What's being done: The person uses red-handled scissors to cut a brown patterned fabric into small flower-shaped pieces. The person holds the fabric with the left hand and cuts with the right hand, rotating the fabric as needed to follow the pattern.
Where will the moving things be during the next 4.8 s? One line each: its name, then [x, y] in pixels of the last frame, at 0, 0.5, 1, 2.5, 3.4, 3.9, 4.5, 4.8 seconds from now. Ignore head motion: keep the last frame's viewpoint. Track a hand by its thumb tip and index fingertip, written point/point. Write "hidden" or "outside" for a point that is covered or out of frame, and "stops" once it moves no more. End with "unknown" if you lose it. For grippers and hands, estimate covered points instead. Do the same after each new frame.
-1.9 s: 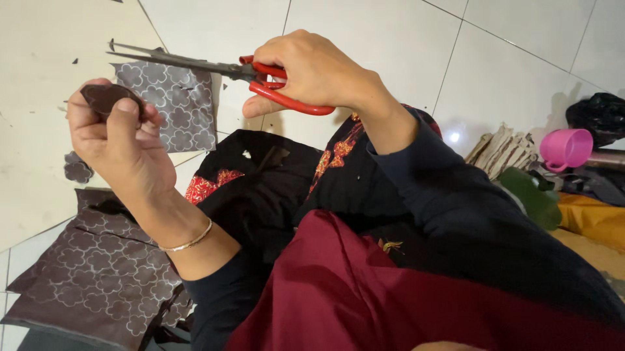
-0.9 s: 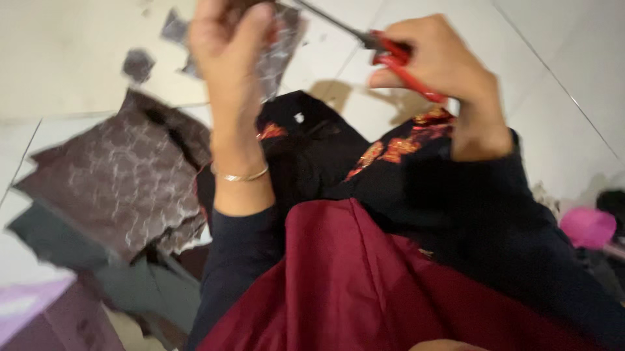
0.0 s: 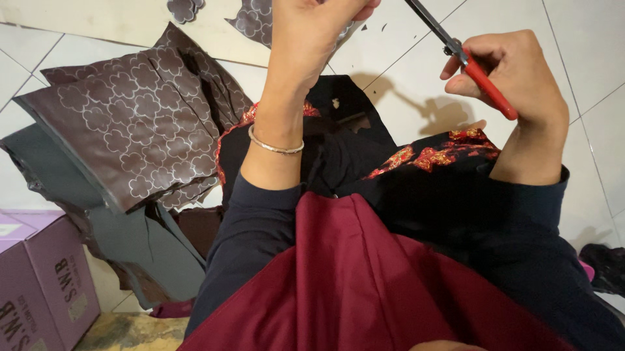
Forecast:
red-handled scissors: [457, 51] [464, 50] [465, 51] [466, 51] [449, 39] [507, 26] [489, 36] [491, 30]
small brown flower-shaped fabric piece: hidden hidden hidden hidden outside [420, 19] [421, 30] [412, 27]
left hand: outside outside outside outside outside [429, 17]/outside [420, 17]/[434, 11] [421, 26]/[428, 13]
right hand: [446, 93]/[457, 76] [452, 93]/[463, 76] [452, 97]/[459, 73] [462, 99]/[460, 80] [436, 84]/[429, 45] [462, 23]/[466, 20] [453, 18]/[448, 31] [448, 18]/[454, 13]

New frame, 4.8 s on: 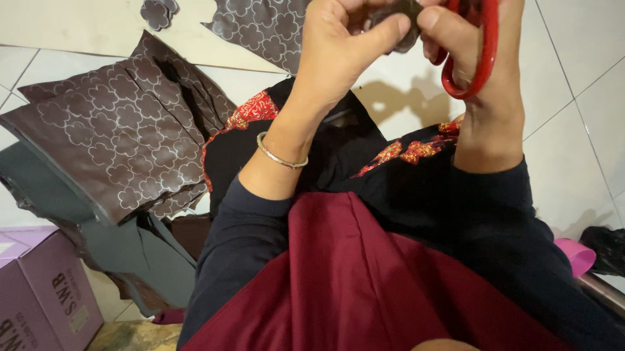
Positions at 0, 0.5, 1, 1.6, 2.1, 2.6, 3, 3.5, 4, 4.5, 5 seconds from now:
red-handled scissors: [476, 24] [474, 24] [447, 20] [431, 28] [422, 39] [418, 41] [418, 40] [416, 39] [418, 39] [429, 33] [440, 27]
small brown flower-shaped fabric piece: [395, 24] [395, 41] outside [375, 3] [377, 5] [382, 5] [387, 5] [389, 3] [396, 3] [397, 3] outside
left hand: [405, 23]/[411, 9] [392, 28]/[401, 19] outside outside outside outside outside outside outside outside outside
right hand: [431, 14]/[438, 8] [431, 19]/[427, 27] [417, 58]/[432, 36] [412, 79]/[415, 46] [417, 77]/[398, 56] [404, 71]/[392, 63] [398, 66]/[399, 68] [396, 61]/[404, 74] [395, 56]/[401, 68] [413, 60]/[411, 65] [428, 73]/[431, 57]

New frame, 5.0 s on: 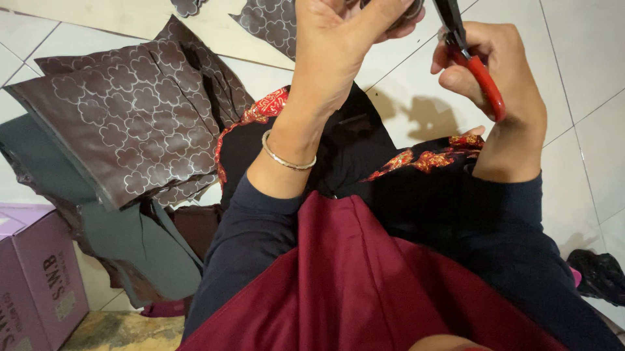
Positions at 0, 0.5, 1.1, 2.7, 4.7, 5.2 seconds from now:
red-handled scissors: [459, 45] [459, 48] [463, 55] [502, 31] [424, 52] [424, 51]
small brown flower-shaped fabric piece: [405, 10] [402, 9] [398, 13] [430, 15] hidden hidden
left hand: outside outside outside [423, 3]/[430, 5] outside outside
right hand: [446, 87]/[446, 73] [448, 89]/[448, 77] [438, 85]/[448, 69] [455, 27]/[458, 38] [412, 76]/[416, 86] [407, 68]/[415, 84]

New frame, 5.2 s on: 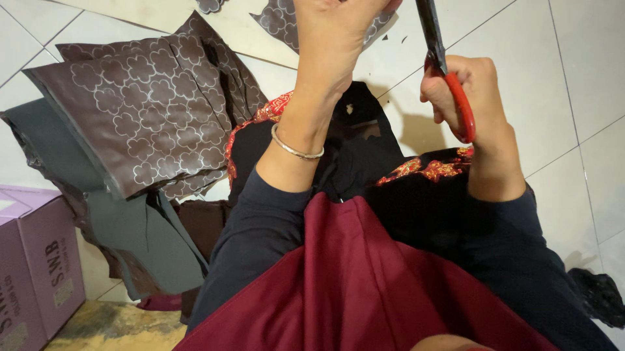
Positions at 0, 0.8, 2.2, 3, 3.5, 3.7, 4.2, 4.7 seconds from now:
red-handled scissors: [438, 62] [451, 58] [454, 68] stops
left hand: outside outside/[402, 6] outside/[403, 7] outside/[406, 5] outside/[408, 11] outside/[412, 4] outside/[407, 18] outside/[409, 11]
right hand: [421, 78]/[428, 95] [438, 87]/[432, 76] [449, 94]/[450, 100] [469, 109]/[435, 105] [475, 106]/[443, 111] [477, 105]/[448, 111] [479, 105]/[454, 111] [471, 105]/[448, 108]

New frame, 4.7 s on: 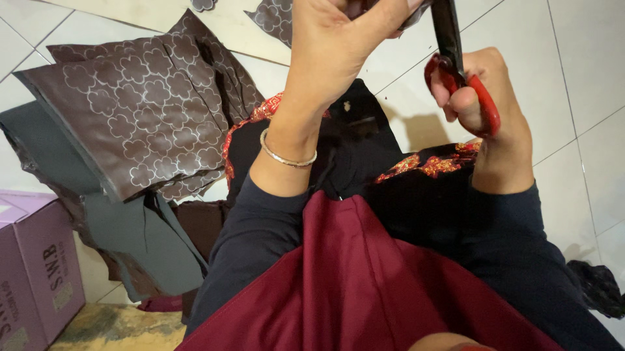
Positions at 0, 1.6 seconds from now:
red-handled scissors: [453, 68] [450, 53]
left hand: outside/[405, 7] outside
right hand: [469, 101]/[446, 104] [425, 78]/[435, 80]

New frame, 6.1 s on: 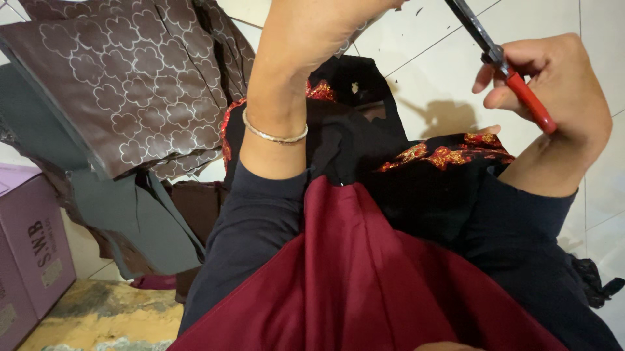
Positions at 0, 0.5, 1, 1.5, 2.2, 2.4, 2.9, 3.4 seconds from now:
red-handled scissors: [499, 61] [498, 68] [498, 66] [586, 44] [515, 43] [491, 41] [541, 52] [524, 43]
small brown flower-shaped fabric piece: hidden hidden hidden hidden [449, 23] [446, 22] [462, 32] [448, 19]
right hand: [479, 109]/[486, 88] [491, 111]/[481, 92] [492, 108]/[483, 88] [518, 32]/[530, 14] [490, 20]/[507, 38] [482, 31]/[494, 31] [497, 38]/[497, 43] [474, 17]/[476, 19]

